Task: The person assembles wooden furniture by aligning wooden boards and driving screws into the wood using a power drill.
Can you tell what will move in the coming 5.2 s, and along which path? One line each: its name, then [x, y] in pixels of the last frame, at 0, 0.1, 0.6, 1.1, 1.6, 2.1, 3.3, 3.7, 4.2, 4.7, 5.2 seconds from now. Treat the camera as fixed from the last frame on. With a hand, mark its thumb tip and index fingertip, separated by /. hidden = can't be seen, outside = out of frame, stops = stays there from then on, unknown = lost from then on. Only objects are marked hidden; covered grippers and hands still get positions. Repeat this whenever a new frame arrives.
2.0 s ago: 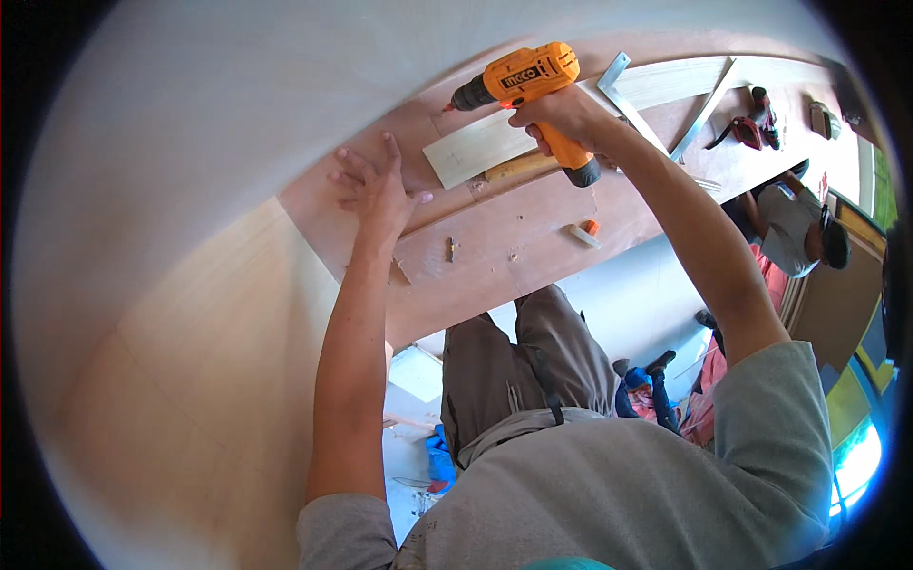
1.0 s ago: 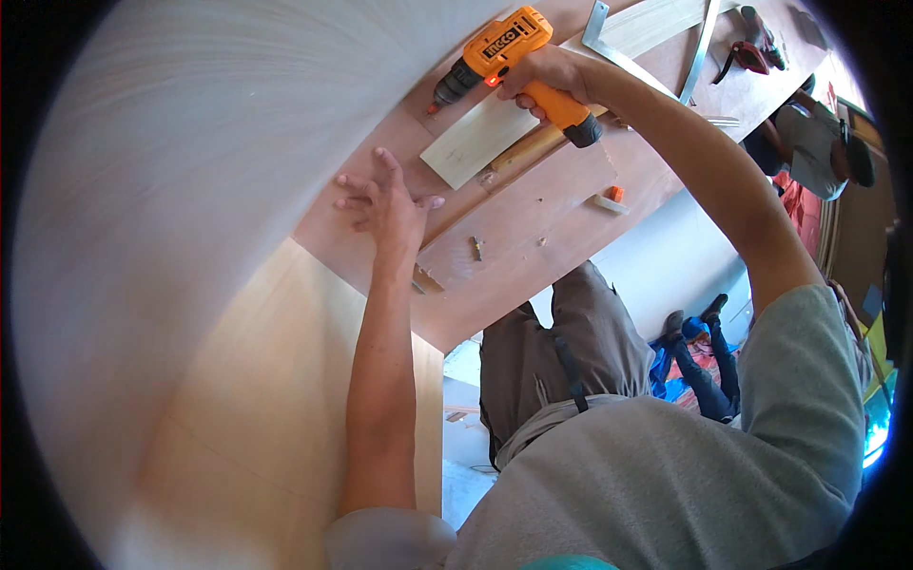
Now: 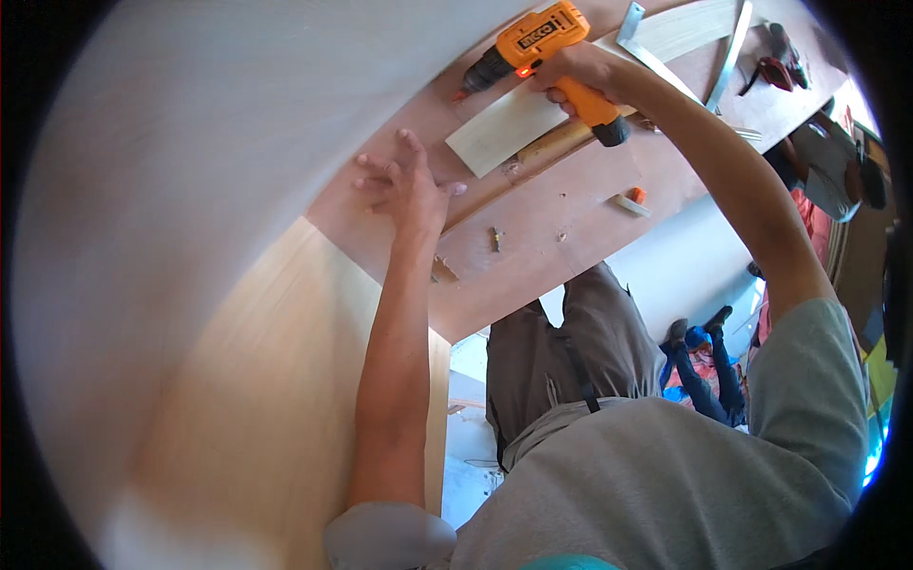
orange cordless drill: [539, 37] [543, 35] [533, 37] [665, 9] [733, 148] [695, 240] [413, 225] [417, 216] [417, 219] [420, 213] [408, 211]
long pale wooden plank: [649, 38] [649, 38] [649, 38] [649, 38] [681, 38] [694, 32] [711, 74] stops
drill bit with red collar: [458, 95] [462, 94] [457, 94] [550, 26] [616, 98] [603, 178] [449, 158] [459, 155] stops
left hand: [457, 187]/[403, 132] [463, 188]/[407, 132] [460, 186]/[400, 132] [475, 184]/[423, 121] [509, 130]/[478, 82] [523, 113]/[490, 63] [420, 233]/[386, 220] [426, 222]/[388, 207] [426, 224]/[390, 206] [431, 215]/[399, 205] [413, 212]/[384, 197]
right hand: [536, 86]/[538, 89] [539, 85]/[543, 89] [533, 82]/[529, 82] [653, 54]/[643, 51] [700, 190]/[687, 165] [652, 277]/[649, 246] [439, 272]/[451, 225] [440, 268]/[458, 217] [436, 272]/[457, 219] [430, 265]/[459, 235] [413, 258]/[439, 235]

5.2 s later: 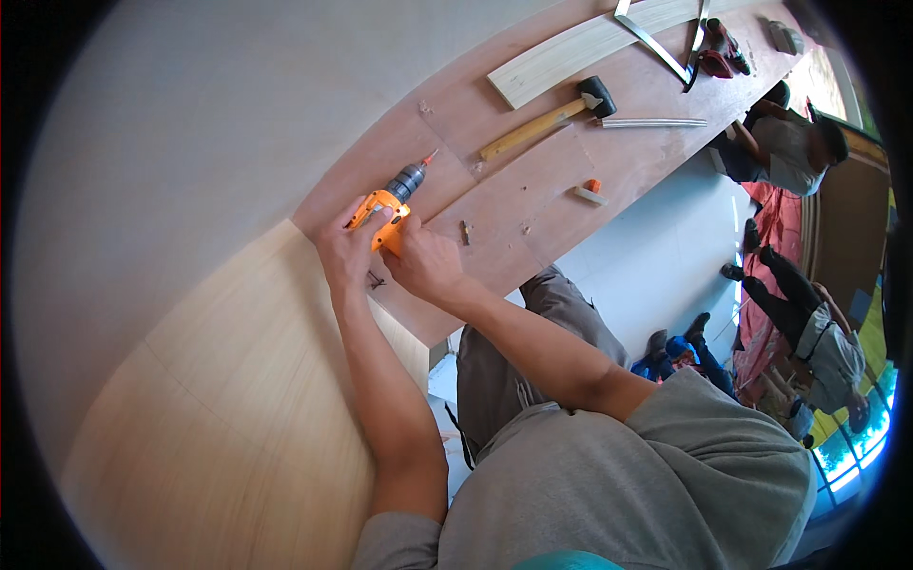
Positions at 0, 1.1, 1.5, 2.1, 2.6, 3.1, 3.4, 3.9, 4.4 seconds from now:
orange cordless drill: [384, 211] [385, 208] [386, 207] [387, 206] [381, 212] [354, 244] [418, 264] [479, 325] [482, 323]
drill bit with red collar: [429, 158] [431, 156] [432, 154] [432, 154] [425, 155] [393, 177] [467, 191] [510, 269] [504, 269]
left hand: [388, 208]/[362, 199] [389, 205]/[365, 198] [390, 203]/[367, 196] [391, 201]/[368, 193] [386, 206]/[368, 198] [355, 242]/[332, 235] [429, 258]/[415, 245] [496, 327]/[473, 322] [493, 335]/[472, 317]
right hand: [388, 256]/[413, 235] [390, 250]/[414, 227] [392, 248]/[415, 225] [392, 248]/[417, 223] [387, 249]/[409, 226] [382, 280]/[390, 256] [431, 303]/[451, 272] [490, 363]/[503, 331] [496, 355]/[505, 327]

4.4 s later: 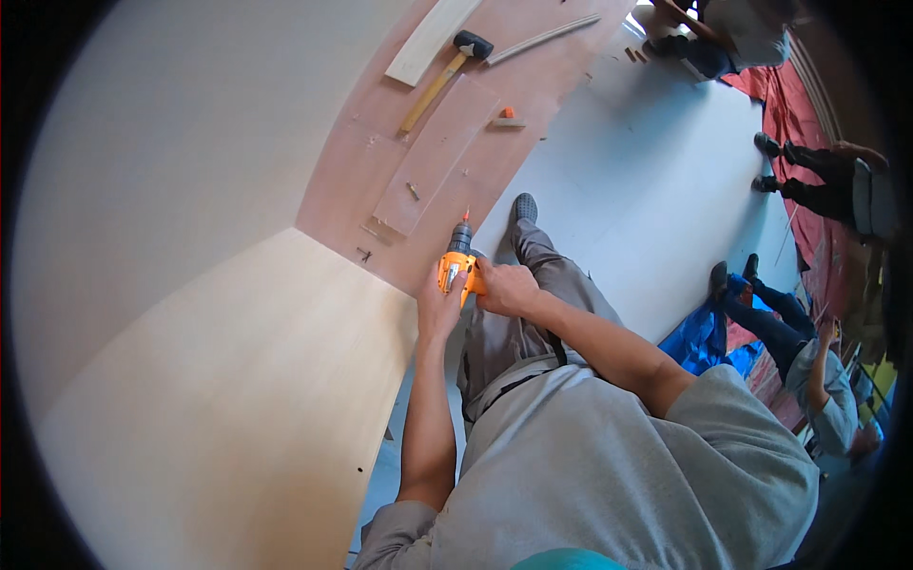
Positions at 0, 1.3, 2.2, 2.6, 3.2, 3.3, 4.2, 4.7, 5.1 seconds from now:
left hand: [464, 273]/[448, 266] [457, 262]/[438, 250] [459, 256]/[444, 250] [460, 255]/[444, 249] [461, 253]/[444, 248] [464, 250]/[447, 250] [453, 258]/[437, 250] stops
right hand: [484, 297]/[487, 270] [473, 289]/[482, 265] [475, 287]/[482, 260] [477, 287]/[483, 259] [476, 286]/[484, 259] [477, 285]/[484, 258] [462, 290]/[472, 269] stops

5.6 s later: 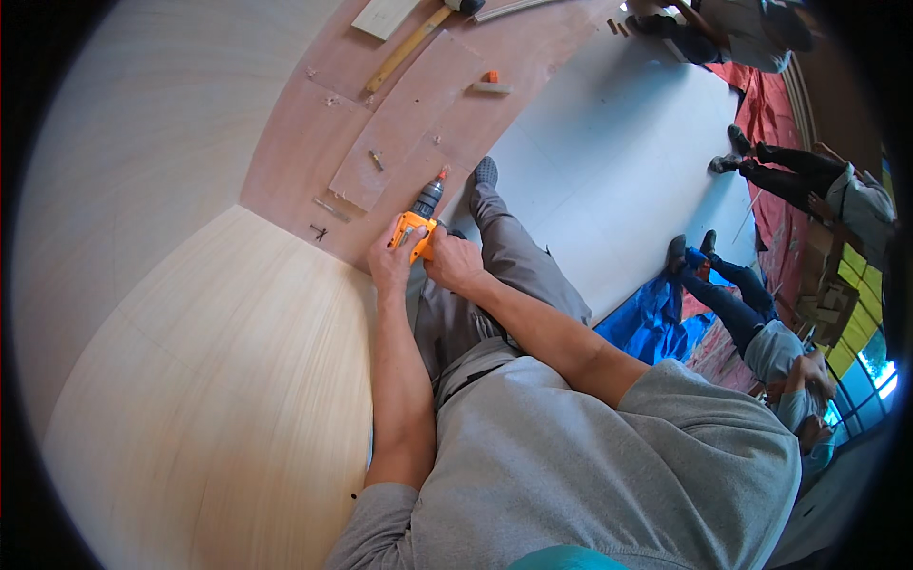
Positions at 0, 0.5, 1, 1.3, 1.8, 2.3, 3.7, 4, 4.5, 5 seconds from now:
orange cordless drill: [414, 231] [415, 230] [414, 231] [414, 231] [416, 245] [452, 291] [417, 250] [450, 244] [508, 200] [497, 193]
drill bit with red collar: [442, 174] [443, 173] [443, 173] [442, 175] [436, 183] hidden [348, 215] [325, 226] stops
metal screwdriver bit: [331, 209] [331, 209] [331, 209] [331, 209] [331, 209] [331, 209] [331, 209] [331, 209] [327, 205] [384, 173]
left hand: [423, 227]/[400, 215] [424, 226]/[401, 214] [425, 226]/[402, 214] [421, 228]/[400, 217] [419, 243]/[402, 236] [409, 219]/[436, 229] [351, 203]/[360, 212] [352, 212]/[365, 214] [338, 211]/[328, 216] [369, 176]/[372, 167]
right hand: [432, 259]/[442, 241] [432, 260]/[443, 239] [432, 259]/[442, 238] [432, 260]/[441, 242] [439, 274]/[445, 244] [472, 312]/[458, 269] [422, 233]/[409, 220] [455, 229]/[448, 215] [520, 207]/[510, 183] [500, 212]/[470, 165]

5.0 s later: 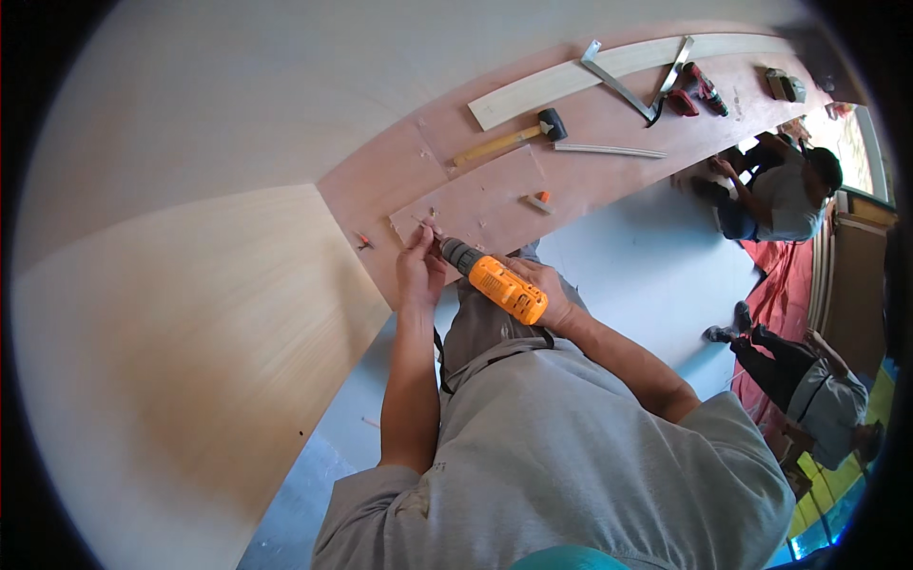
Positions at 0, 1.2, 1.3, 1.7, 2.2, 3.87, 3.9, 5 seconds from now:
orange cordless drill: [502, 285] [474, 318] [475, 319] [471, 320] [475, 311] [553, 288] [550, 293] [417, 314]
metal screwdriver bit: [435, 235] [424, 261] [424, 262] hidden hidden [497, 252] [497, 253] [458, 274]
left hand: [423, 229]/[429, 223] [428, 248]/[439, 255] [429, 248]/[440, 255] [437, 242]/[450, 249] [444, 241]/[459, 246] [473, 250]/[479, 248] [473, 250]/[479, 249] [467, 250]/[465, 256]
right hand: [498, 299]/[493, 258] [480, 316]/[484, 296] [480, 316]/[484, 296] [481, 312]/[484, 296] [482, 314]/[481, 289] [539, 307]/[539, 295] [538, 309]/[538, 295] [432, 337]/[442, 324]

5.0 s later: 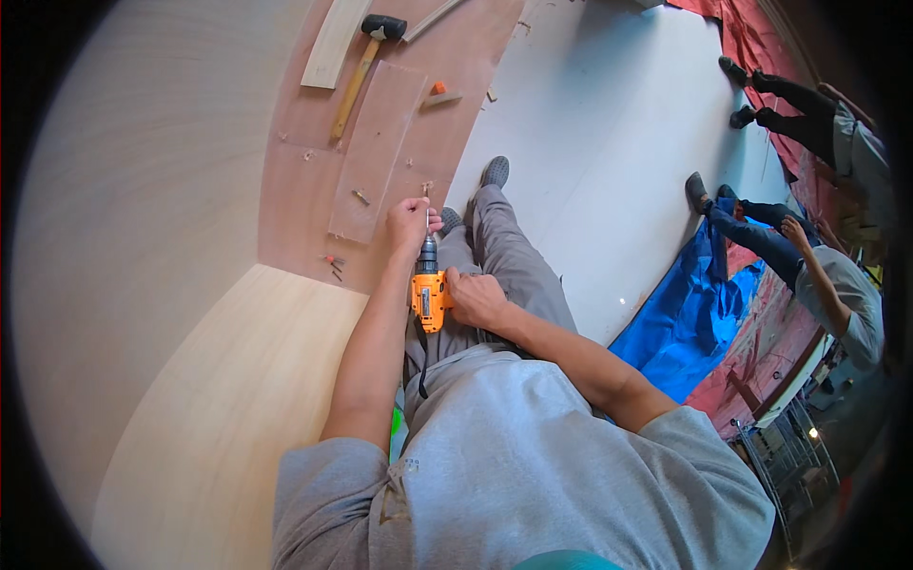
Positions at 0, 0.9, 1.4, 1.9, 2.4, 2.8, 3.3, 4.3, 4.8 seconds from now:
orange cordless drill: [428, 292] [407, 288] [415, 272] [416, 267] [417, 265] [417, 266] [411, 279] [415, 273] [412, 270]
metal screwdriver bit: [427, 227] [422, 221] [420, 218] [419, 212] stops
left hand: [425, 197]/[430, 203] [425, 210]/[410, 215] [433, 253]/[412, 266] [432, 247]/[406, 258] [433, 243]/[402, 250] [435, 243]/[404, 249] [426, 193]/[403, 215] [430, 244]/[416, 260] [428, 245]/[414, 256]
right hand: [459, 302]/[458, 282] [431, 297]/[433, 282] [428, 294]/[433, 276] [430, 290]/[435, 272] stops

